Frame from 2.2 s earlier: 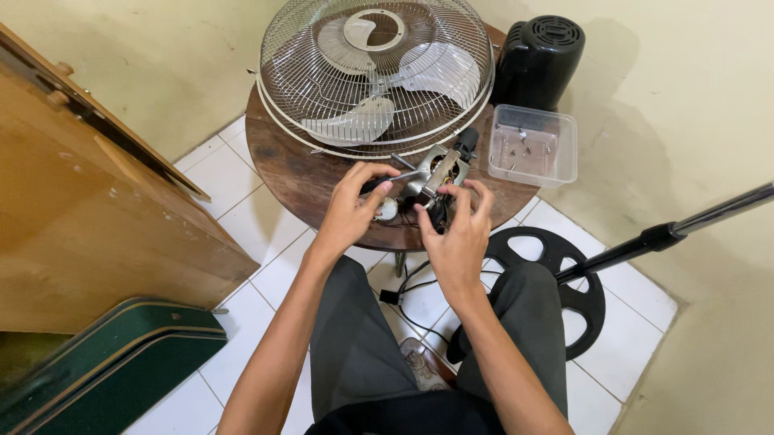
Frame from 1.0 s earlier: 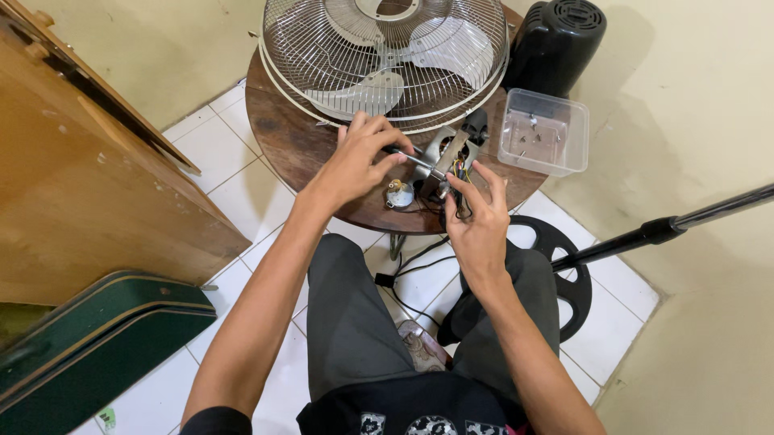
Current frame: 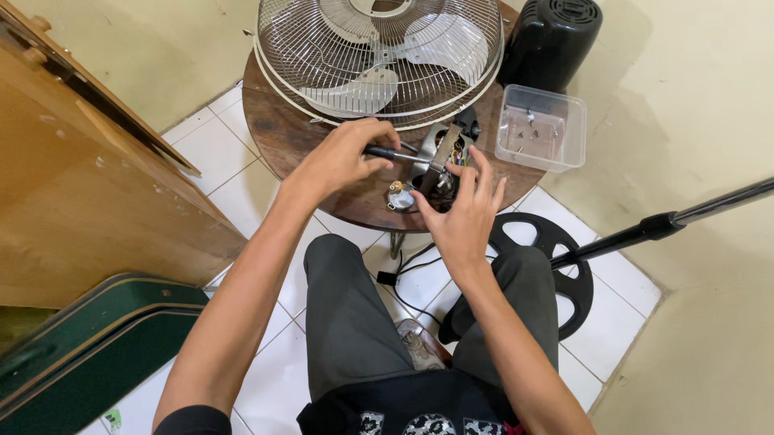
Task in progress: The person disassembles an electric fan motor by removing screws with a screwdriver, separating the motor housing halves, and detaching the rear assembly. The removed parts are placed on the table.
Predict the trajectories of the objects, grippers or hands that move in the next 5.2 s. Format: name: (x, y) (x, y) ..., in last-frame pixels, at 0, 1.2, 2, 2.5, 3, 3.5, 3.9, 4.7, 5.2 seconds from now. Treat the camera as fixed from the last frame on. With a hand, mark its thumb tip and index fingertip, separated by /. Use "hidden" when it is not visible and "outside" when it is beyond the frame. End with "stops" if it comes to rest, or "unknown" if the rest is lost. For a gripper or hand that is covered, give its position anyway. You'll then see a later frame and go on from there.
black-handled screwdriver: (397, 156) (401, 154) (407, 161) (405, 167) (404, 172) (405, 170) (406, 174) stops
left hand: (391, 170)/(394, 143) (402, 167)/(408, 150) (411, 169)/(412, 160) (408, 182)/(410, 163) (412, 184)/(411, 170) (410, 179)/(407, 170) (410, 178)/(408, 177) (412, 178)/(409, 169) (411, 188)/(409, 172)
right hand: (415, 197)/(451, 170) (445, 184)/(458, 169) (450, 188)/(460, 173) (450, 190)/(465, 183) (450, 190)/(465, 184) (449, 190)/(464, 183) (449, 190)/(462, 181) (451, 190)/(466, 183) (453, 193)/(461, 178)

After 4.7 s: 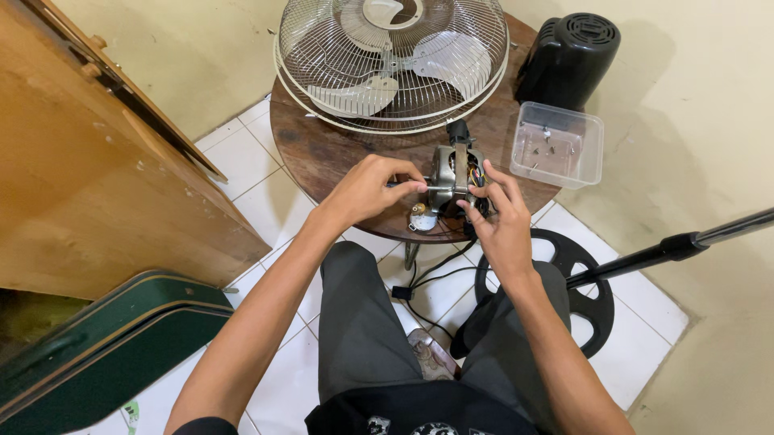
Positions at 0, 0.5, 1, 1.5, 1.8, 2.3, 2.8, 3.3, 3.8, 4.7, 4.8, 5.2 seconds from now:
left hand: (423, 190)/(421, 181) (422, 199)/(420, 184) (418, 187)/(419, 176) (418, 191)/(417, 180) (416, 201)/(412, 186) (422, 198)/(423, 188) (427, 191)/(419, 184) (412, 199)/(416, 180) (429, 188)/(398, 190) (417, 203)/(411, 184) (417, 203)/(405, 190) (406, 208)/(405, 186)

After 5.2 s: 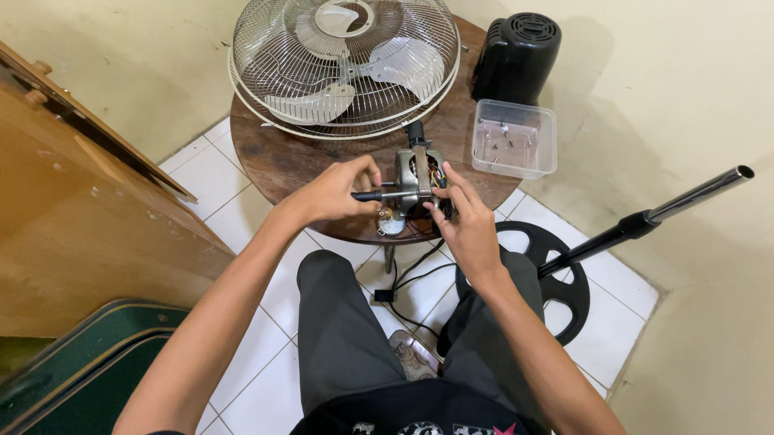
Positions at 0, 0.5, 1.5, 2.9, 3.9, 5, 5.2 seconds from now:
left hand: (377, 208)/(375, 186) (374, 195)/(376, 194) (379, 205)/(374, 192) (381, 188)/(381, 190) (384, 199)/(381, 192) stops

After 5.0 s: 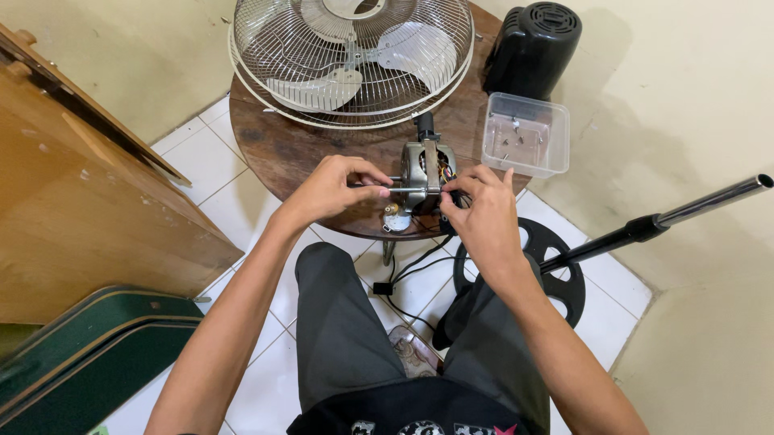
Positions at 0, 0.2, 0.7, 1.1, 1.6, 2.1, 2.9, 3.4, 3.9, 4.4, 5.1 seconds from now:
black-handled screwdriver: (389, 190) (389, 189) (386, 187) (386, 187) (384, 186) (385, 185) (386, 189) (387, 187) (382, 189) (393, 159) (403, 186)
left hand: (387, 196)/(387, 183) (387, 191)/(387, 182) (390, 200)/(385, 182) (387, 182)/(388, 174) (387, 198)/(389, 179) (386, 198)/(386, 178) (385, 180)/(388, 181) (379, 188)/(385, 181) (388, 200)/(386, 189) (404, 171)/(402, 164) (415, 191)/(418, 175)
right hand: (445, 197)/(446, 190) (443, 196)/(445, 188) (442, 194)/(449, 188) (442, 192)/(447, 183) (441, 197)/(447, 186) (441, 196)/(447, 184) (442, 191)/(447, 182) (444, 191)/(450, 180) (449, 190)/(455, 179) (458, 182)/(463, 171) (434, 210)/(435, 201)

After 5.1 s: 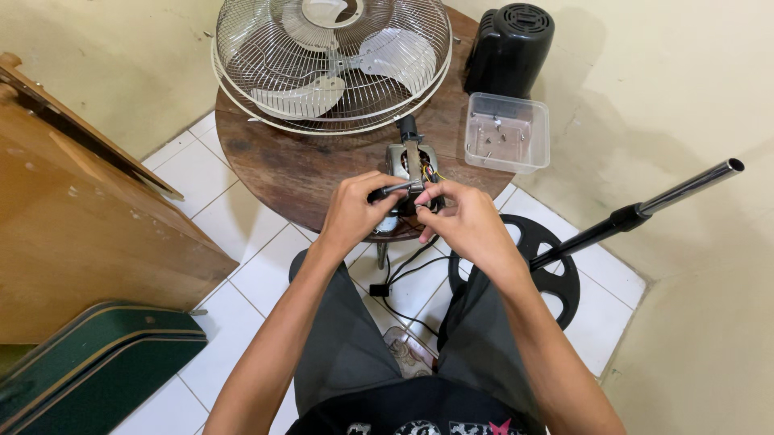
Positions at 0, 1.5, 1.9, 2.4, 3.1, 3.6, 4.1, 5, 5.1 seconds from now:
black-handled screwdriver: (389, 191) (394, 183) (395, 187) (375, 179) (495, 107) (486, 136) (483, 131) (384, 156) (384, 164)
fan motor body with copper windings: (416, 175) (417, 178) (417, 177) (418, 175) (416, 195) (416, 195) (416, 195) (418, 180) (417, 180)
thin metal motor bolt: hidden (428, 185) (427, 190) (424, 190) (507, 115) (493, 151) hidden hidden hidden
left hand: (401, 195)/(403, 180) (397, 201)/(394, 185) (399, 201)/(401, 181) (378, 187)/(375, 173) (497, 116)/(480, 111) (479, 147)/(488, 139) (486, 145)/(484, 137) (412, 187)/(397, 152) (417, 210)/(396, 157)
right hand: (419, 212)/(420, 204) (434, 191)/(430, 192) (429, 193)/(429, 192) (434, 195)/(435, 193) (515, 121)/(514, 115) (510, 161)/(508, 151) (506, 159)/(508, 145) (413, 162)/(415, 145) (413, 161)/(412, 145)

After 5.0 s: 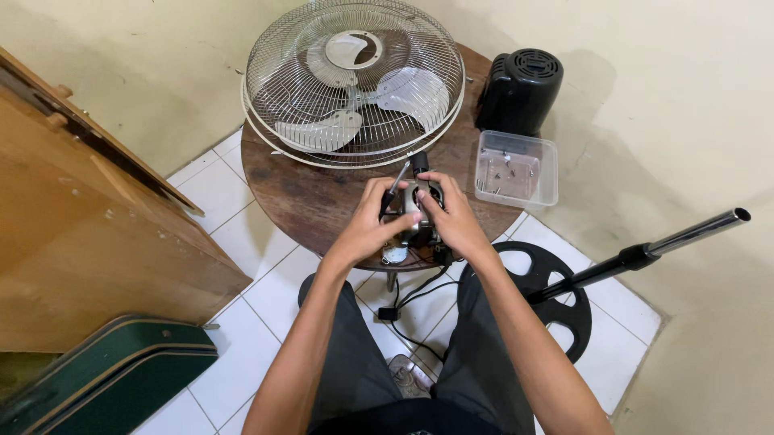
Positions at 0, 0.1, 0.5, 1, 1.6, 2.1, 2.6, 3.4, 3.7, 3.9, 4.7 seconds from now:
black-handled screwdriver: (393, 187) (393, 195) (397, 198) (401, 197) (394, 194) (379, 190) (370, 190) (351, 179) (339, 181) (332, 181) (328, 180)
silver motor housing cover: (409, 207) (408, 211) (408, 214) (410, 215) (404, 213) (391, 212) (385, 207) (368, 194) (357, 194) stops
left hand: (419, 219)/(405, 183) (423, 240)/(405, 189) (411, 253)/(409, 185) (411, 255)/(409, 187) (405, 251)/(406, 188) (399, 248)/(395, 177) (394, 247)/(385, 173) (384, 231)/(363, 164) (375, 231)/(350, 167) (368, 232)/(343, 167) (369, 228)/(342, 163)
right hand: (420, 193)/(423, 177) (421, 193)/(421, 177) (422, 195)/(420, 180) (431, 195)/(426, 179) (434, 193)/(429, 178) (436, 192)/(430, 175) (435, 192)/(429, 176) (436, 190)/(433, 174) (430, 191)/(427, 175) (425, 192)/(425, 176) (406, 198)/(413, 176)

